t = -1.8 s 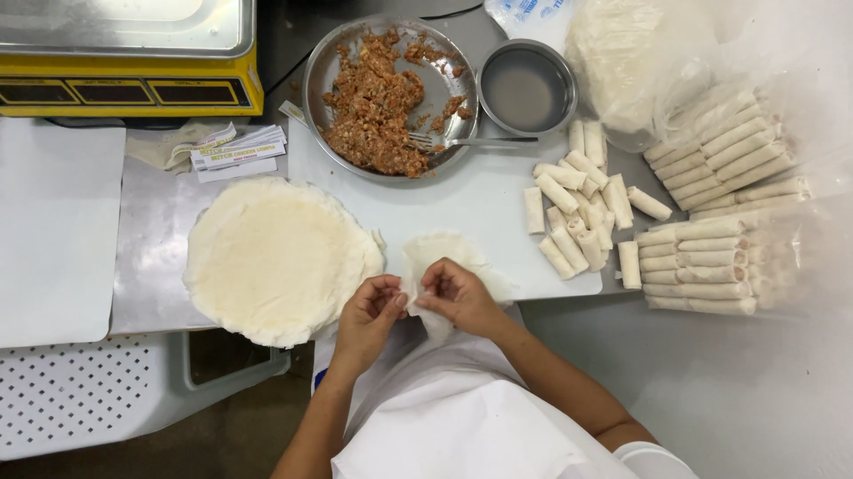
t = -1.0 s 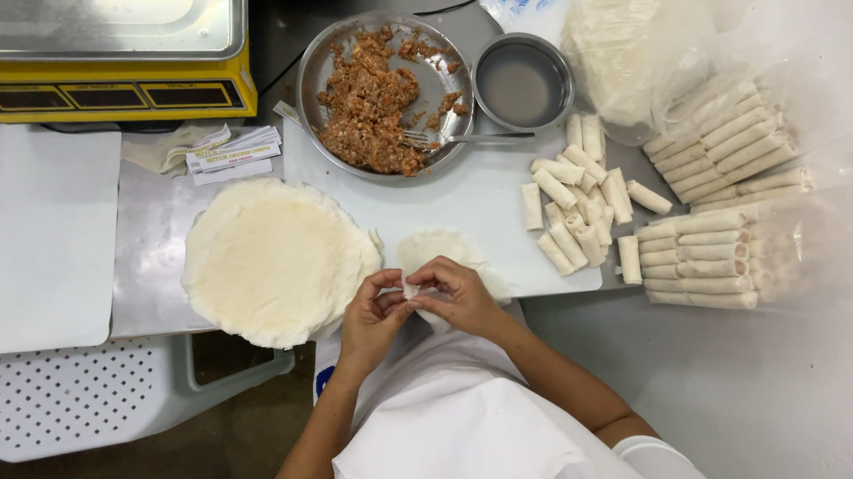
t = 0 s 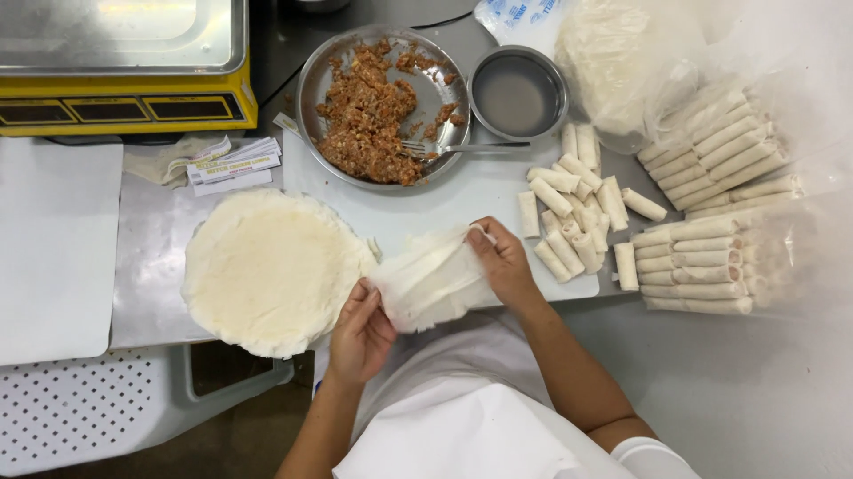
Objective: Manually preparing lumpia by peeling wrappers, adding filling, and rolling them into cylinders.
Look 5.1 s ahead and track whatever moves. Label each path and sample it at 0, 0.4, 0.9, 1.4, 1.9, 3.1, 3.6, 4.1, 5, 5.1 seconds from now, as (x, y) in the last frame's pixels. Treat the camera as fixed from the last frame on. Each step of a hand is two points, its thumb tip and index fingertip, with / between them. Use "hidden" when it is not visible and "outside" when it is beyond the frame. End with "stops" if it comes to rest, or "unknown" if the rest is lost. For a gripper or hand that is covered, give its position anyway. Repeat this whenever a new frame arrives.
thin lumpia wrapper: (429, 279) (438, 287) (416, 284) (455, 245) (460, 294) (456, 284) (435, 246) stops
metal fork: (462, 148) (462, 148) (462, 148) (462, 148) (462, 148) (462, 148) (462, 148) (462, 148) (454, 98) (439, 110)
left hand: (371, 291)/(380, 278) (390, 276)/(390, 273) (355, 273)/(369, 267) (370, 311)/(382, 241) (444, 298)/(436, 243) (383, 270)/(351, 218) (392, 271)/(400, 266) (381, 296)/(394, 284) (445, 312)/(453, 307) (444, 310)/(452, 305)
right hand: (471, 229)/(462, 238) (490, 249)/(474, 248) (462, 242)/(459, 249) (486, 287)/(473, 274) (453, 292)/(458, 252) (467, 261)/(462, 257) (467, 294)/(470, 281) (462, 182)/(493, 183) (473, 107)/(464, 106) (454, 113)/(446, 115)

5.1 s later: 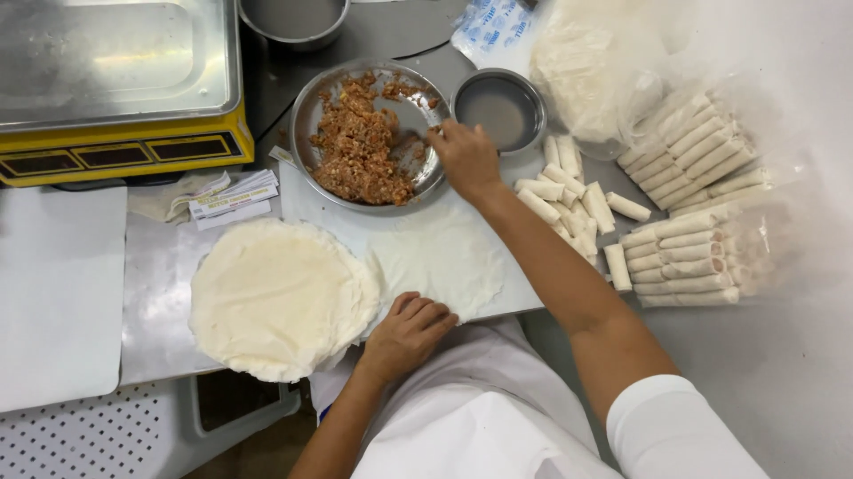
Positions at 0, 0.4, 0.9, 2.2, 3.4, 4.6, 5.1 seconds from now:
thin lumpia wrapper: (437, 266) (435, 263) (438, 266) (433, 263) (437, 264) (455, 281) (455, 282)
metal fork: (426, 137) (473, 280) (443, 147) (450, 185) stops
left hand: (446, 326)/(453, 321) (448, 331)/(452, 325) (453, 316)/(459, 295) (440, 297)/(435, 277) (405, 305)/(401, 289) (435, 319)/(448, 308) (440, 324)/(450, 298)
right hand: (441, 139)/(434, 140) (501, 269)/(489, 268) (460, 156)/(455, 166) (430, 248)/(427, 225) (464, 285)/(457, 267) (452, 309)/(452, 253) (445, 275)/(458, 233)

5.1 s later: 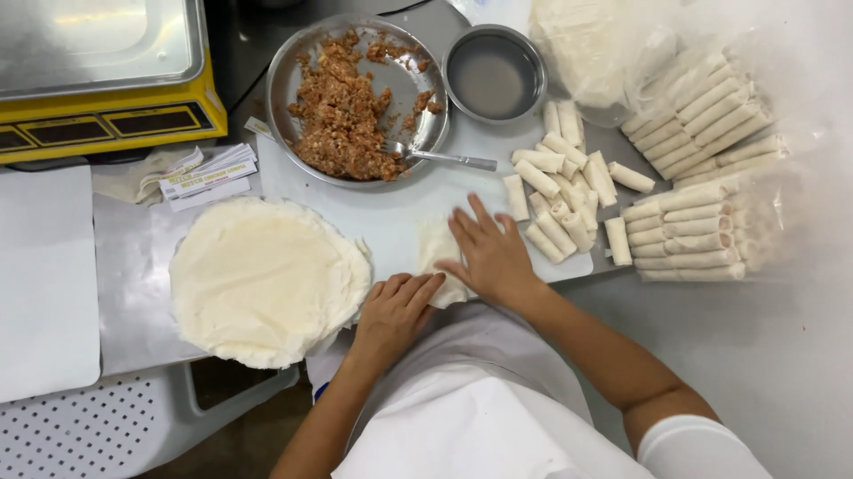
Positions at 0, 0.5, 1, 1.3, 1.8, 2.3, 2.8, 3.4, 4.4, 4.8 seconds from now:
thin lumpia wrapper: (446, 261) (439, 246) (441, 238) (445, 251) (441, 235) (446, 211) (618, 234) (611, 229) stops
thin lumpia wrapper: (268, 282) (268, 282) (268, 282) (268, 282) (268, 282) (268, 282) (268, 282) (270, 278) (446, 213) (431, 242)
left hand: (432, 303)/(442, 277) (435, 271)/(428, 259) (433, 256)/(433, 247) (436, 267)/(437, 256) (425, 223)/(425, 224) (433, 222)/(432, 197) (500, 306)/(494, 249) (320, 278)/(306, 277) (388, 247)/(407, 237) (398, 285)/(400, 277)
right hand: (437, 252)/(450, 208) (449, 271)/(449, 260) (442, 260)/(439, 236) (442, 270)/(441, 253) (447, 225)/(449, 217) (443, 222)/(445, 200) (595, 253)/(617, 242) (497, 272)/(495, 250) (492, 254)/(480, 241) (481, 110)/(485, 102)

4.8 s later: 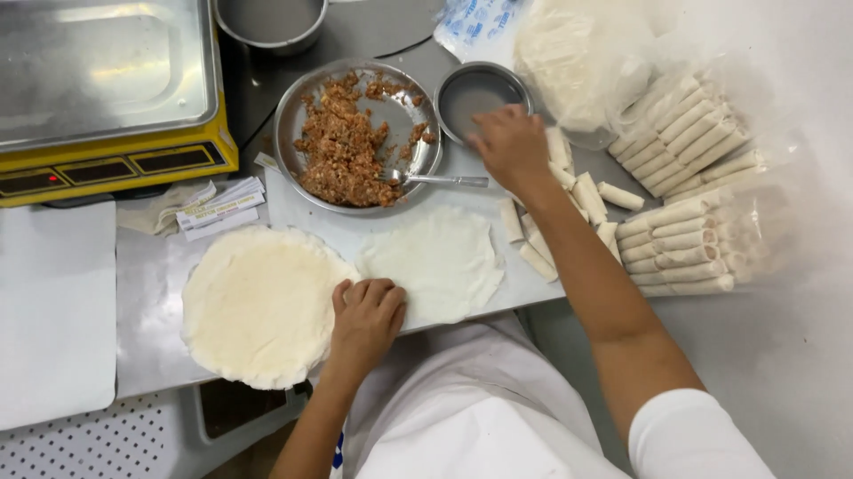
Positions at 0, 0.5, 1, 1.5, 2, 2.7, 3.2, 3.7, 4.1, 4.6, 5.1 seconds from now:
thin lumpia wrapper: (431, 263) (430, 269) (432, 263) (431, 262) (437, 254) (431, 258) (443, 254) (439, 253) (436, 273) stops
metal fork: (436, 178) (436, 178) (426, 126) (484, 283) (431, 169) (417, 185) stops
dollop of meat filling: hidden hidden hidden (443, 296) (443, 272) (438, 283) hidden hidden hidden hidden hidden
left hand: (400, 306)/(402, 297) (401, 313)/(401, 300) (455, 325)/(460, 316) (454, 327)/(458, 322) (432, 266)/(433, 250) (421, 289)/(420, 281) (428, 300)/(436, 281) (435, 298)/(434, 266) (433, 321)/(441, 304) (427, 326)/(446, 305) (427, 320)/(436, 302)
right hand: (474, 138)/(478, 130) (442, 231)/(449, 202) (454, 133)/(445, 135) (527, 269)/(513, 265) (463, 178)/(447, 173) (454, 278)/(453, 269) (450, 291)/(441, 277) (441, 297)/(431, 277) (443, 316)/(433, 270) (439, 261)/(455, 221) (453, 323)/(447, 309)

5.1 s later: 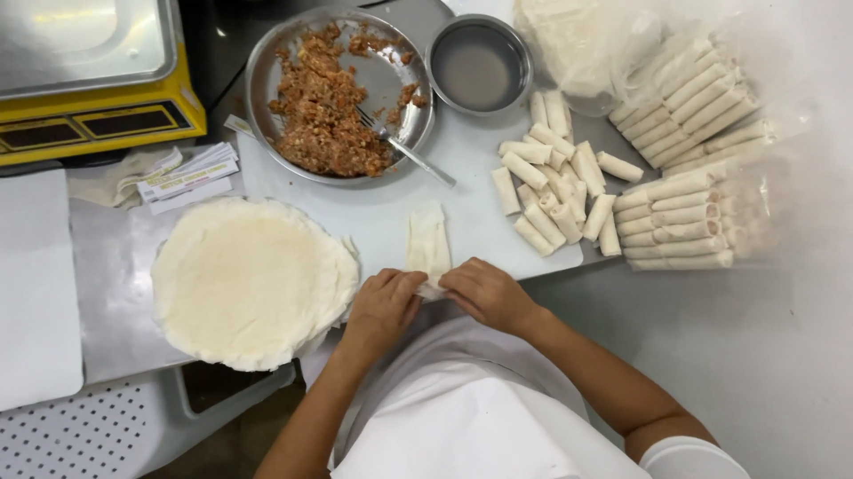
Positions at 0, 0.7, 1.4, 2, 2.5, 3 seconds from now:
thin lumpia wrapper: (428, 250) (429, 233) (432, 247) (433, 236) (453, 260) (504, 260)
left hand: (417, 294)/(426, 275) (422, 272)/(428, 259) (427, 275)/(429, 259) (421, 225)/(421, 217) (438, 260)/(448, 242) (493, 253)/(488, 241)
right hand: (444, 298)/(438, 283) (436, 269)/(431, 263) (434, 275)/(432, 262) (438, 222)/(434, 205) (455, 265)/(451, 247) (508, 285)/(513, 255)

